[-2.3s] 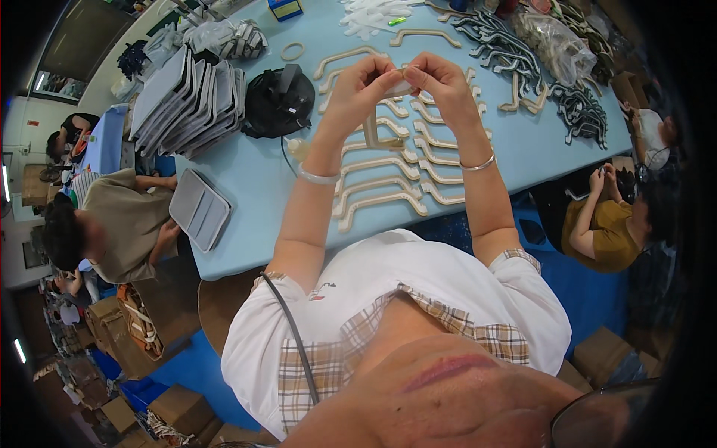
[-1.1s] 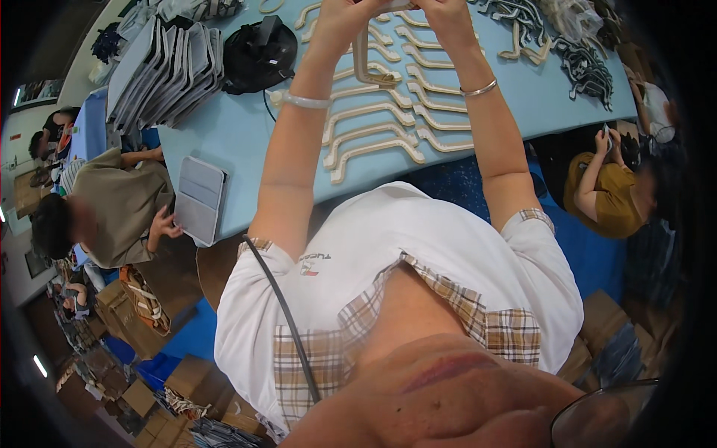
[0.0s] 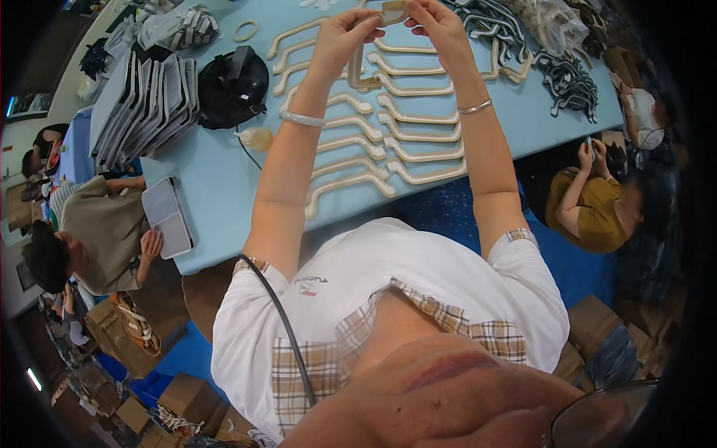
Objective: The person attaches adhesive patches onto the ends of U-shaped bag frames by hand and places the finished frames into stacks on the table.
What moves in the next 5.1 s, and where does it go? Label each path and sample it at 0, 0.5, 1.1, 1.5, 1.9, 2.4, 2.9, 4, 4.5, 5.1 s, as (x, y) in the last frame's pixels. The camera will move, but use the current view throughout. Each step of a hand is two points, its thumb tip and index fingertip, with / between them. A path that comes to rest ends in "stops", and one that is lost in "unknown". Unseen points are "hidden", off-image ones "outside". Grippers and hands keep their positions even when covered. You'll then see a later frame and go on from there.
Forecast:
beige U-shaped bag frame: (355, 62) (387, 26) (419, 17) (419, 19) (407, 11) (404, 9) (437, 16) (404, 14) (402, 16) (401, 40)
left hand: (378, 20)/(380, 13) outside outside outside outside (356, 14)/(354, 15) (344, 9)/(335, 6) outside (349, 5)/(350, 8) (357, 18)/(352, 15)
right hand: (412, 0)/(406, 8) outside (451, 25)/(436, 27) (432, 36)/(414, 35) (429, 39)/(427, 32) (448, 28)/(452, 23) (450, 28)/(446, 22) outside outside (442, 18)/(448, 16)

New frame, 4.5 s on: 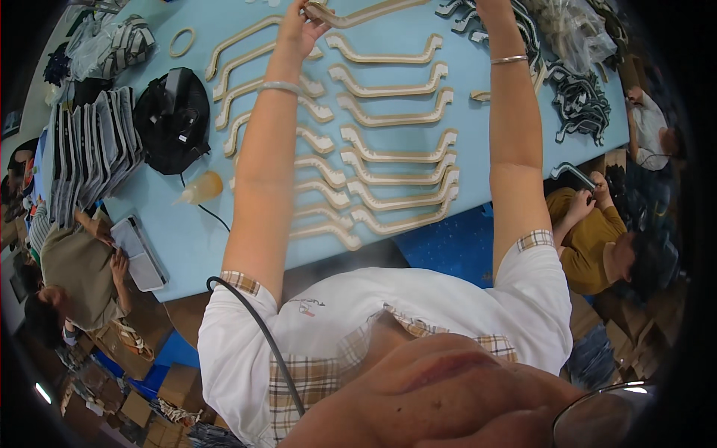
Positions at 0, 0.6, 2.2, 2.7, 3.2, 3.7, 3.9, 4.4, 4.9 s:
beige U-shaped bag frame: (379, 10) (379, 33) (374, 44) stops
beige U-shaped bag frame: hidden hidden outside (355, 187) (345, 255) (360, 272) (358, 280) (376, 267) (365, 278)
left hand: outside (320, 8)/(314, 4) outside (256, 137)/(229, 92) (245, 193)/(214, 169) (269, 215)/(260, 203) (284, 228)/(276, 216) (301, 199)/(296, 188) (266, 201)/(275, 197)
right hand: outside (434, 7)/(442, 4) (404, 35)/(406, 12) (295, 124)/(294, 96) (287, 180)/(284, 150) (301, 213)/(300, 181) (308, 220)/(312, 190) (308, 231)/(323, 207) (291, 264)/(310, 238)

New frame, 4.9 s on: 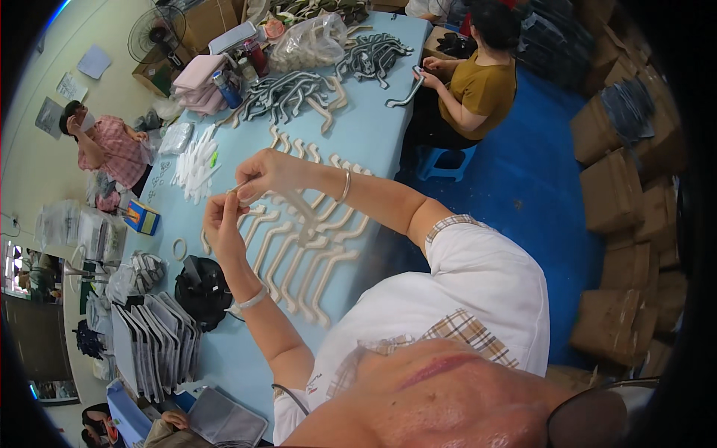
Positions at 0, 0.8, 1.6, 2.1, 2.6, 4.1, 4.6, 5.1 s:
beige U-shaped bag frame: (298, 204) (298, 216) (287, 211) (260, 186) (273, 190) (244, 253) (246, 264) (252, 255)
left hand: (229, 196)/(234, 198) (229, 203)/(236, 204) (220, 201)/(228, 196) (243, 252)/(247, 249) (241, 225)/(245, 218) (221, 210)/(209, 195) (227, 210)/(221, 200) (222, 201)/(219, 200)
right hand: (242, 197)/(249, 194) (246, 199)/(251, 195) (234, 188)/(237, 189) (231, 122)/(230, 128) (268, 116)/(267, 119) (225, 189)/(219, 186) (227, 188)/(223, 190) (226, 189)/(228, 189)

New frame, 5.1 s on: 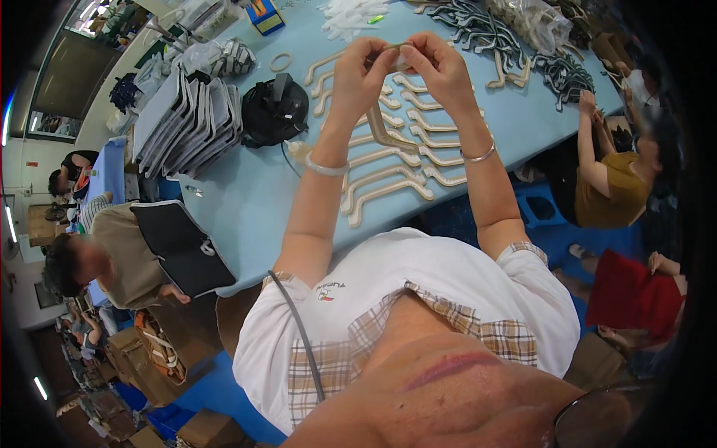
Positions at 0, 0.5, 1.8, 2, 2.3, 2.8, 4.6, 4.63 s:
beige U-shaped bag frame: (374, 118) (363, 131) (356, 132) (355, 135) (363, 112) (376, 94) (392, 68) (393, 67)
left hand: (394, 52)/(389, 50) (397, 61)/(394, 63) (397, 64)/(396, 69) (396, 65)/(396, 71) (383, 61)/(396, 64) (375, 81)/(385, 88) (407, 38)/(405, 43) (410, 40)/(408, 44)
right hand: (408, 48)/(406, 49) (404, 58)/(407, 61) (407, 67)/(408, 68) (404, 71)/(406, 70) (416, 65)/(417, 65) (453, 60)/(450, 66) (411, 11)/(409, 7) (409, 10)/(407, 6)

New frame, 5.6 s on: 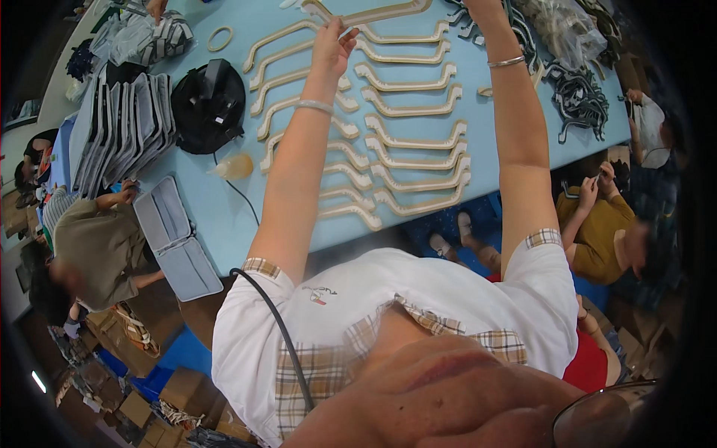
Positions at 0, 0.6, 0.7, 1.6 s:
beige U-shaped bag frame: (379, 13) (399, 12) (408, 14) (400, 24)
left hand: (332, 17)/(342, 21) (361, 7)/(362, 14) (374, 8)/(370, 16) (365, 21)/(366, 21)
right hand: outside outside outside (434, 5)/(435, 1)

